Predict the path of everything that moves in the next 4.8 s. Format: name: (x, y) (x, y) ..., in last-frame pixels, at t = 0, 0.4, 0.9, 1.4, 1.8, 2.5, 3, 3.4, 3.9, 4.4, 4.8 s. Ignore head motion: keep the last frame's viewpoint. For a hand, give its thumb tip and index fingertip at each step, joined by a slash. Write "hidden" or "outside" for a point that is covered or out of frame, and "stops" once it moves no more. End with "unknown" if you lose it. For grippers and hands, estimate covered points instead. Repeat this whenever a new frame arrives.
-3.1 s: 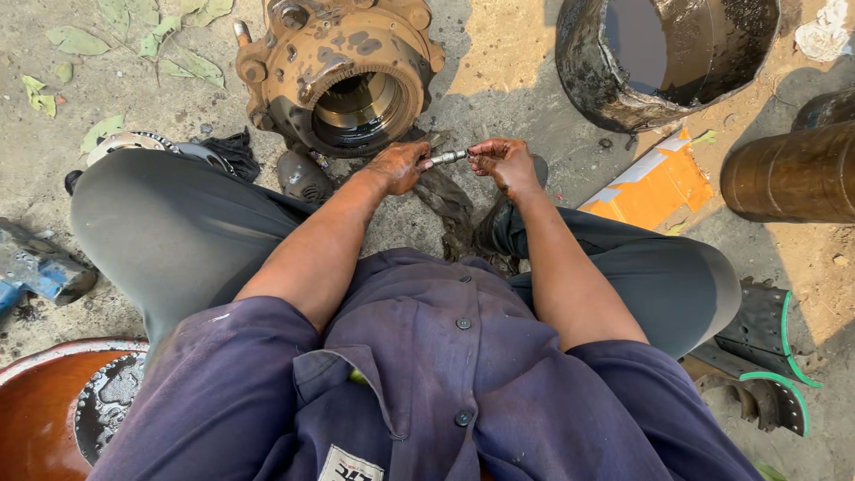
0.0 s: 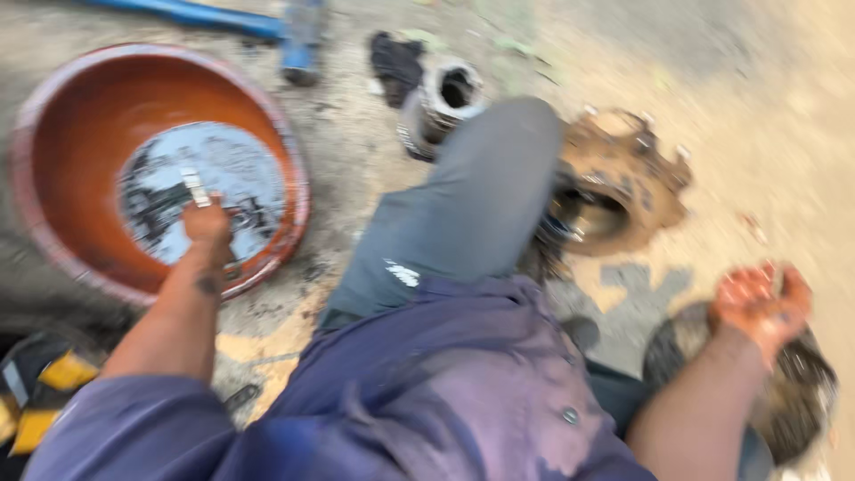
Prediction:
L-shaped metal socket wrench: (208, 218) (329, 84) (556, 217) (558, 203) (566, 198) (552, 191) (537, 193) stops
left hand: (215, 178)/(221, 183) outside (579, 201)/(580, 208) (570, 182)/(559, 190) (570, 173)/(576, 190) (554, 165)/(554, 183) (539, 169)/(550, 185) (550, 187)/(537, 188) (541, 176)/(546, 188) (540, 182)/(536, 185) (556, 180)/(539, 182)
right hand: (789, 269)/(779, 266) (794, 281)/(794, 268) (573, 255)/(562, 252) (534, 247)/(528, 243) (545, 232)/(540, 223) (547, 241)/(552, 219) (536, 228)/(525, 222) (510, 227)/(517, 224) (546, 218)/(523, 212) (524, 210)/(516, 211) (534, 205)/(525, 203)

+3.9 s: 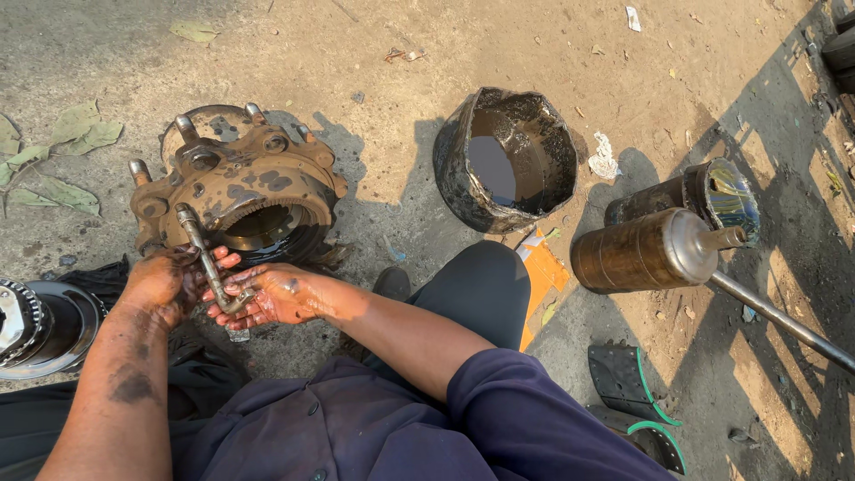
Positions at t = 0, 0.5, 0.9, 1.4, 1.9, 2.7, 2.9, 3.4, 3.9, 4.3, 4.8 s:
L-shaped metal socket wrench: (207, 262) (206, 267) (204, 269) (204, 265) (211, 261) (209, 266) (182, 268) (197, 259) (244, 281) (300, 240) (343, 228)
rusty wheel hub with studs: (238, 191) (238, 191) (238, 191) (238, 191) (238, 191) (238, 191) (238, 191) (238, 191) (253, 188) (255, 187) (267, 191)
left hand: (189, 246)/(210, 245) (198, 248)/(202, 250) (199, 237)/(196, 249) (206, 247)/(194, 258) (211, 242)/(195, 248) (222, 235)/(190, 249) (177, 244)/(190, 246) (203, 239)/(195, 241) (198, 225)/(199, 240) (202, 202)/(184, 216) (210, 199)/(193, 216)
right hand: (227, 282)/(208, 300) (207, 296)/(208, 299) (201, 290)/(197, 293) (205, 273)/(187, 294) (189, 281)/(185, 292) (195, 275)/(199, 277) (212, 268)/(176, 267) (189, 283)/(200, 298) (252, 309)/(256, 309) (302, 274)/(301, 274) (336, 257)/(337, 260)

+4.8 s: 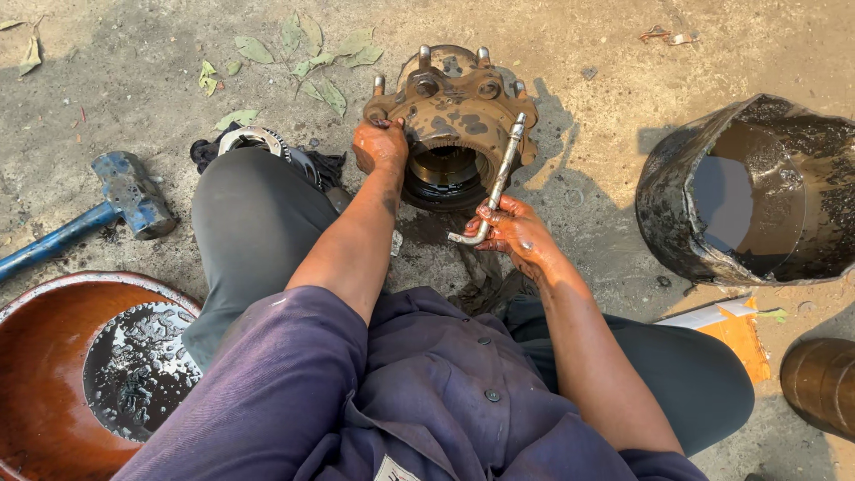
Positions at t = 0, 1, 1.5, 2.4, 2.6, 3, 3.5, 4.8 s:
L-shaped metal socket wrench: (500, 183) (517, 170) (504, 175) (503, 162) (537, 148) (567, 158) (598, 150) (589, 193)
rusty wheel hub with studs: (450, 127) (438, 127) (438, 127) (438, 127) (438, 127) (430, 130) (459, 130) (527, 126)
left hand: (405, 120)/(387, 130) (347, 46)/(343, 31) (148, 361)/(134, 357) (272, 98)/(259, 98) (355, 98)/(349, 97) (367, 136)/(363, 140) (391, 123)/(390, 128) (513, 99)/(509, 86)
right hand: (481, 209)/(481, 212) (514, 182)/(505, 189) (498, 186)/(495, 191) (491, 183)/(484, 181) (517, 166)/(512, 168) (547, 164)/(543, 169) (576, 160)/(573, 165) (586, 216)/(587, 221)

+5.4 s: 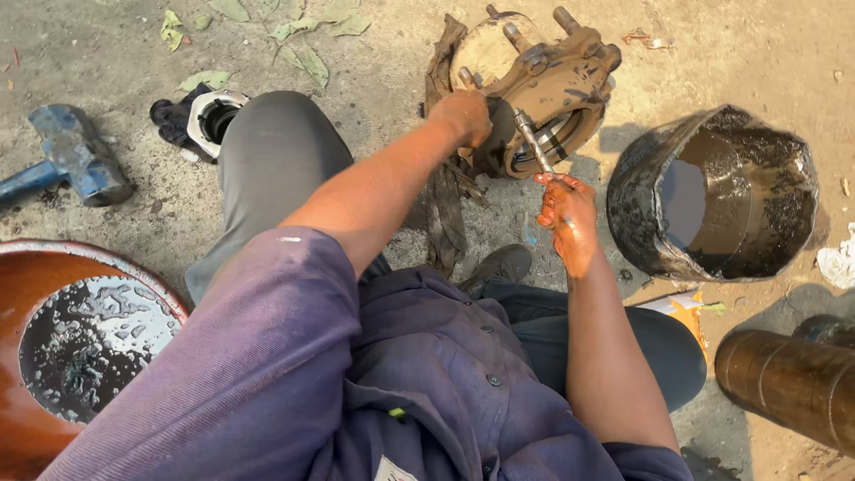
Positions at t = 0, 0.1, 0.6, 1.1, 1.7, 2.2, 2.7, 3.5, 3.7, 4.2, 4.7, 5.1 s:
L-shaped metal socket wrench: (540, 156) (521, 160) (516, 163) (523, 171) (520, 174) (515, 170) (515, 171) (509, 173) (517, 171) (515, 167) (509, 168) (508, 174)
left hand: (478, 128)/(473, 119) (489, 137)/(477, 135) (523, 152)/(518, 174) (527, 148)/(520, 168) (521, 164)/(531, 168) (517, 154)/(522, 162) (513, 149)/(517, 159) (505, 149)/(513, 158) (511, 146)/(518, 156) (510, 145)/(519, 150) (514, 141)/(515, 154) (505, 151)/(511, 160)
right hand: (546, 179)/(539, 183) (531, 177)/(524, 178) (533, 171)/(522, 179) (545, 171)/(550, 180) (547, 198)/(536, 200) (553, 201)/(533, 205) (553, 198)/(535, 202) (522, 210)/(527, 209) (542, 197)/(551, 191) (525, 206)/(525, 204) (512, 213)/(508, 195) (509, 218)/(522, 199)

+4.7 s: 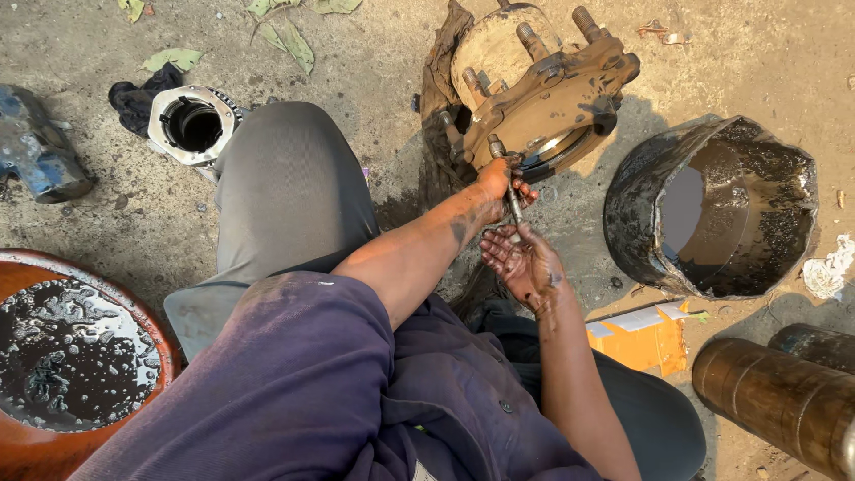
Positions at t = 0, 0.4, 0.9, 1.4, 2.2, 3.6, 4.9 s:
L-shaped metal socket wrench: (509, 190) (507, 193) (531, 215) (536, 227) (527, 222) (535, 219) (571, 169)
left hand: (516, 156)/(516, 171) (505, 164)/(511, 174) (513, 198)/(518, 202) (501, 180)/(503, 184) (495, 183)/(495, 186) (487, 169)/(475, 170) (333, 14)/(348, 28)
right hand: (511, 246)/(508, 224) (506, 245)/(521, 224) (531, 239)/(545, 244) (543, 252)/(557, 257) (539, 252)/(552, 258) (539, 249)/(556, 258) (582, 202)/(570, 203)

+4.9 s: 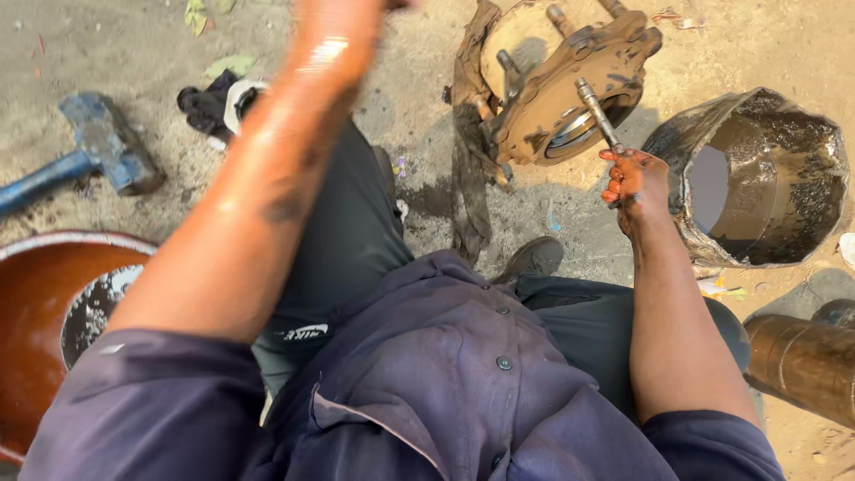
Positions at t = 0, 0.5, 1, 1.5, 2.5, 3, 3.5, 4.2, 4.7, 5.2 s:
left hand: outside (588, 137)/(568, 155) (586, 146)/(595, 135) (600, 129)/(581, 142) (604, 137)/(599, 160) (611, 134)/(616, 142) (611, 129)/(614, 137) (606, 124)/(607, 134) (600, 122)/(611, 132) (596, 120)/(609, 127)
right hand: (614, 153)/(603, 156) (621, 123)/(598, 132) (630, 119)/(617, 129) (611, 133)/(600, 140) (627, 150)/(632, 146) (637, 151)/(649, 153) (609, 169)/(605, 171) (625, 163)/(637, 163) (670, 147)/(617, 156) (624, 167)/(618, 171)

